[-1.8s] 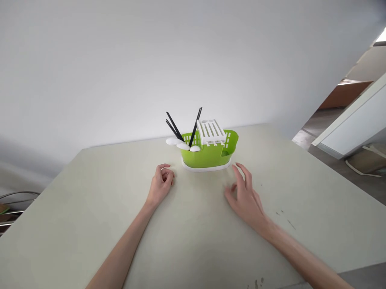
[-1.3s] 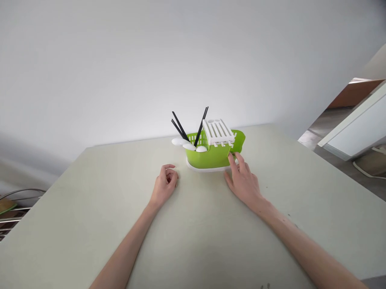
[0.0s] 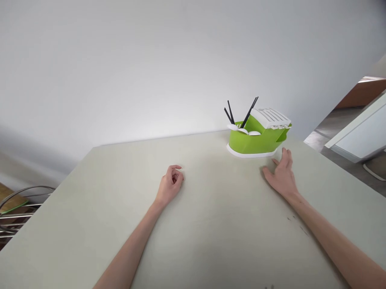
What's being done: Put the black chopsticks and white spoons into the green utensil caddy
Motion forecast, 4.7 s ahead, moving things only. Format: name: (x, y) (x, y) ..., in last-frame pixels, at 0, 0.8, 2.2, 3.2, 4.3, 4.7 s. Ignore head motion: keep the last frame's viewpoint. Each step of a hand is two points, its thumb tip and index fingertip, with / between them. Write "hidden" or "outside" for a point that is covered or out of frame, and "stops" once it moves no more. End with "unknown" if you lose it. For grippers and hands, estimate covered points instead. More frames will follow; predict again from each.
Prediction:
left hand: (183, 175)/(183, 171) (183, 174)/(184, 172) (187, 174)/(187, 183) stops
right hand: (263, 167)/(283, 148) (222, 179)/(219, 168) (223, 180)/(219, 170) stops

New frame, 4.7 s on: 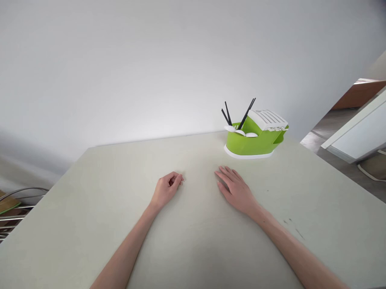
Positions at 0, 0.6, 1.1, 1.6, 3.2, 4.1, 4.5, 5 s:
green utensil caddy: (256, 139) (256, 139) (254, 137) (246, 141) (223, 149) (218, 150) stops
bunch of black chopsticks: (236, 119) (236, 119) (234, 118) (226, 120) (201, 125) (188, 132) (191, 127) (190, 129)
bunch of white spoons: (240, 132) (240, 132) (239, 131) (228, 133) (197, 142) (194, 141) stops
left hand: (182, 175)/(182, 184) (182, 174)/(183, 184) (182, 175)/(183, 184) (184, 174)/(185, 183) (188, 157)/(191, 168) (192, 101)/(177, 103) (216, 97)/(190, 96) (200, 99)/(202, 107)
right hand: (220, 183)/(215, 173) (241, 167)/(255, 151) (262, 152)/(269, 139) (257, 157)/(261, 142) (253, 164)/(248, 144) (258, 164)/(252, 164) stops

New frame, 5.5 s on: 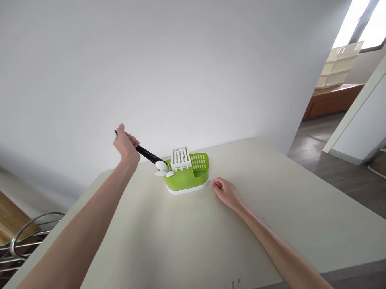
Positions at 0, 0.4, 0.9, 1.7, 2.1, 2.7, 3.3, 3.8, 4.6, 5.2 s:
bunch of black chopsticks: (144, 152) (100, 164) (68, 241) outside (84, 267) (88, 273) (86, 276) (83, 281) (113, 242) (113, 242)
left hand: (124, 125)/(122, 139) (75, 142)/(57, 156) (85, 182)/(60, 206) (87, 217)/(69, 240) (122, 227)/(115, 241) (123, 236)/(118, 232) (117, 238)/(120, 228) (117, 240)/(121, 224) (159, 179)/(156, 170) (171, 177)/(170, 167)
right hand: (216, 186)/(213, 187) (215, 188)/(212, 188) (221, 196)/(217, 197) (230, 217)/(225, 216) (234, 221)/(228, 219) (236, 224)/(230, 222) (237, 224)/(231, 222) (237, 222)/(231, 222) (237, 224)/(232, 223) (236, 224)/(231, 225)

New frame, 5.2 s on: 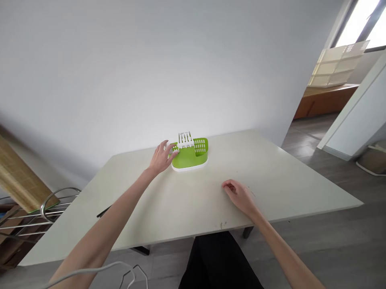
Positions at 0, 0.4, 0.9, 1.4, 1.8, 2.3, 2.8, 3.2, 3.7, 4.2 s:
bunch of white spoons: (173, 149) (175, 148) (175, 145) (175, 146) (173, 144) (155, 134) (147, 176) (153, 193) (154, 190) (154, 188)
left hand: (176, 152)/(176, 146) (176, 150)/(177, 149) (177, 145)/(176, 145) (177, 145)/(172, 148) (171, 142)/(169, 144) (144, 126)/(144, 130) (145, 166)/(141, 175) (156, 181)/(148, 189) (155, 180)/(148, 187) (156, 178)/(152, 182)

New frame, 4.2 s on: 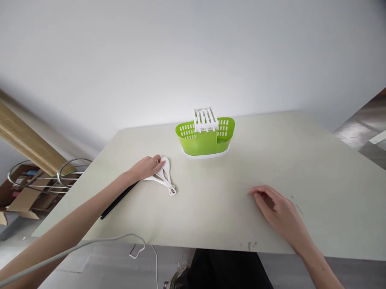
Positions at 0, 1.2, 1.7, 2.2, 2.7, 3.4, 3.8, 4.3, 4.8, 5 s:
green utensil caddy: (206, 138) (198, 135) (159, 133) (153, 135) stops
left hand: (165, 161)/(160, 165) (205, 126)/(205, 115) (157, 125)/(157, 114) (180, 153)/(182, 147) (195, 211)/(180, 217) (180, 209)/(168, 214) stops

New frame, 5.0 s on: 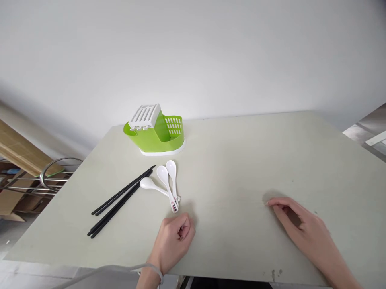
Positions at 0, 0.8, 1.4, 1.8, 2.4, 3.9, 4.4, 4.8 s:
bunch of white spoons: (165, 182) (165, 182) (165, 182) (165, 182) (164, 182) (264, 185) stops
left hand: (188, 224)/(178, 236) (187, 226)/(178, 236) (189, 221)/(178, 235) (179, 214)/(168, 227) (168, 187)/(155, 190) (246, 194)/(238, 193) (138, 195)/(129, 183) (122, 205)/(118, 201)
right hand: (275, 207)/(270, 206) (273, 208)/(269, 206) (274, 207)/(269, 206) (274, 207)/(268, 207) (275, 208)/(269, 209) (284, 204)/(278, 203) (286, 205)/(282, 199) (284, 205)/(279, 200)

